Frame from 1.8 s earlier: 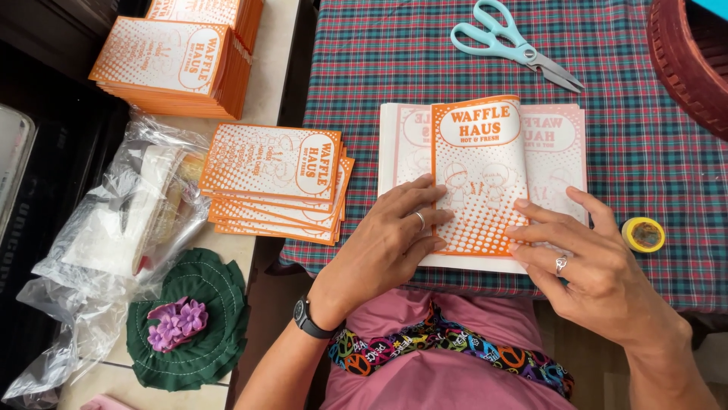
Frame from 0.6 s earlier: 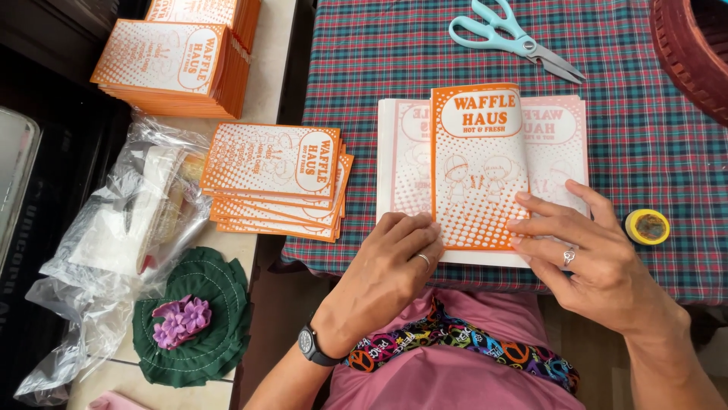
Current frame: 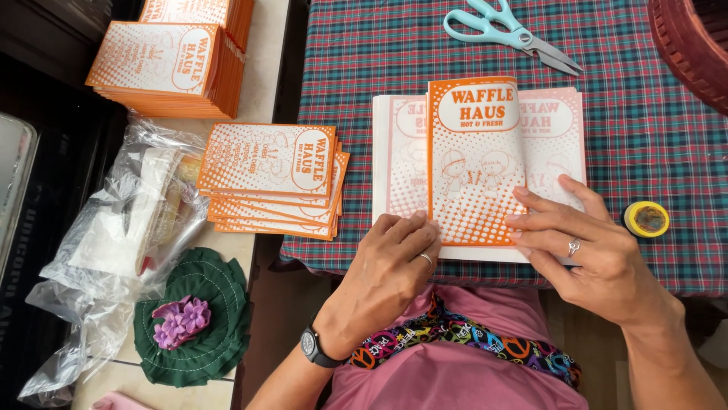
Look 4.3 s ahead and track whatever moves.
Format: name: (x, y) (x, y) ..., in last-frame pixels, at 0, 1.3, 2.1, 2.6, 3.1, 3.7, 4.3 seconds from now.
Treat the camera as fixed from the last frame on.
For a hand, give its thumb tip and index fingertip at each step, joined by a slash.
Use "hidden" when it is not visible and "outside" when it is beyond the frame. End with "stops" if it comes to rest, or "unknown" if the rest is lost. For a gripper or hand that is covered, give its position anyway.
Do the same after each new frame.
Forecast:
folded orange Waffle Haus wrapper: (475, 162) (477, 161) (478, 160) (481, 161) (474, 161) (470, 166) (465, 175)
small round yellow container: (646, 219) (646, 219) (646, 219) (657, 224) (508, 220) (504, 187) (479, 176)
left hand: (435, 245)/(435, 247) (443, 239)/(440, 241) (448, 221)/(451, 204) (451, 220)/(454, 206) (436, 221)/(466, 209) (427, 243)/(481, 213) (437, 231)/(444, 187)
right hand: (520, 242)/(512, 246) (523, 241)/(517, 236) (516, 239)/(519, 231) (629, 219)/(638, 213) (496, 234)/(502, 219) (483, 205)/(496, 182) (465, 194)/(474, 174)

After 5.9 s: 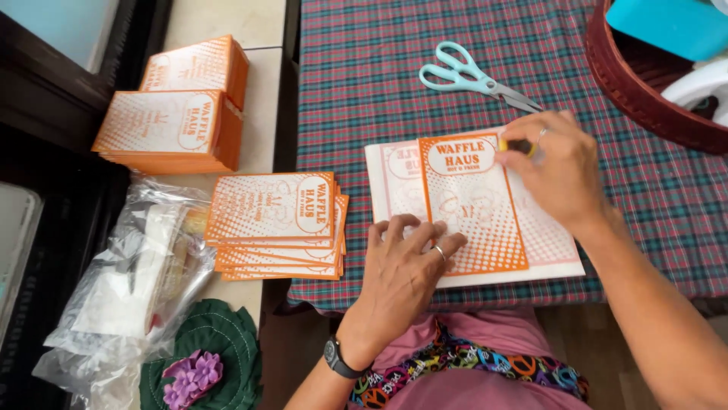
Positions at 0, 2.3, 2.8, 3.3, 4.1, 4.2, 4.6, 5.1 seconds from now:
folded orange Waffle Haus wrapper: (471, 204) (286, 212) stops
small round yellow container: (515, 146) (650, 207) stops
left hand: (450, 253)/(461, 239) (409, 162)/(395, 151) (514, 310)/(568, 274) (547, 356)/(572, 302) (460, 278)/(444, 257) (460, 277)/(443, 256) (435, 293)/(410, 242) (406, 282)/(394, 264)
right hand: (496, 156)/(504, 141) (595, 198)/(604, 197) (548, 292)/(541, 259) (539, 324)/(538, 308) (535, 274)/(540, 257) (534, 272)/(539, 256) (552, 277)/(568, 241) (563, 265)/(572, 246)

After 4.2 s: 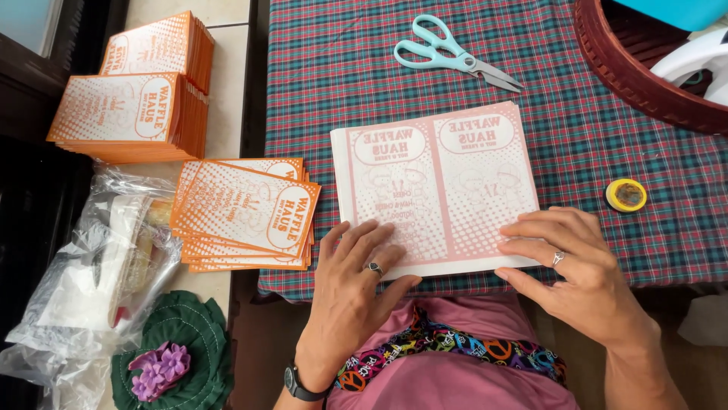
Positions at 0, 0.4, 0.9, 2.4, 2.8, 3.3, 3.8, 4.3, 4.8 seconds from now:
left hand: (419, 274)/(402, 253) (395, 290)/(366, 240) (367, 279)/(351, 262) (360, 211)/(316, 180) (390, 197)/(336, 174) (506, 261)/(500, 210) (509, 261)/(502, 223) (367, 283)/(340, 254) (365, 278)/(355, 260)
right hand: (498, 267)/(501, 251) (517, 271)/(531, 234) (529, 258)/(537, 239) (556, 149)/(546, 129) (561, 175)/(530, 147) (522, 99)/(483, 86) (502, 121)/(486, 104) (552, 195)/(548, 160) (530, 261)/(538, 234)

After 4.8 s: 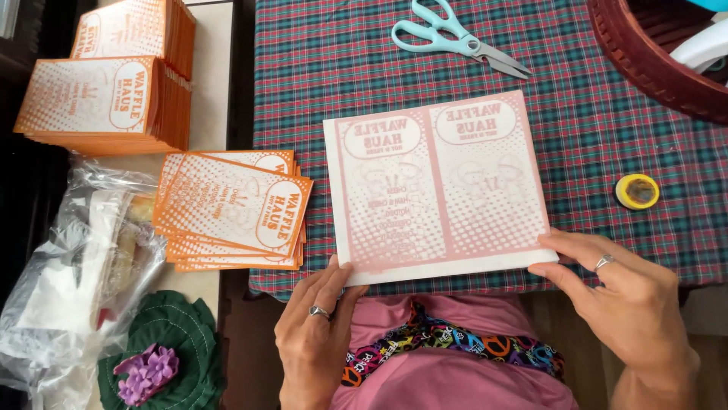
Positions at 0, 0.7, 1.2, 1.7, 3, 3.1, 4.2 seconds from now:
left hand: (360, 285)/(349, 268) (361, 285)/(351, 272) (362, 285)/(355, 270) (361, 285)/(354, 270) (358, 282)/(333, 294) (359, 282)/(341, 281) (353, 271)/(348, 271)
right hand: (535, 267)/(545, 240) (534, 261)/(547, 241) (531, 268)/(548, 244) (543, 262)/(558, 233) (450, 275)/(447, 251) (450, 272)/(447, 252) (448, 263)/(446, 248)

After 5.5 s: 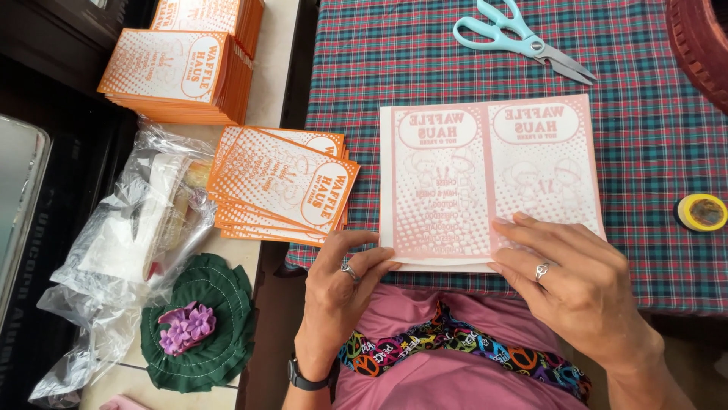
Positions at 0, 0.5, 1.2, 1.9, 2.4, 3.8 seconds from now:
left hand: (391, 260)/(390, 250) (395, 270)/(387, 253) (399, 270)/(387, 252) (393, 249)/(387, 249) (410, 269)/(386, 234) (397, 257)/(393, 254)
right hand: (498, 252)/(495, 253) (495, 259)/(494, 254) (495, 267)/(496, 255) (502, 256)/(497, 248) (499, 253)/(496, 245) (499, 250)/(496, 243)

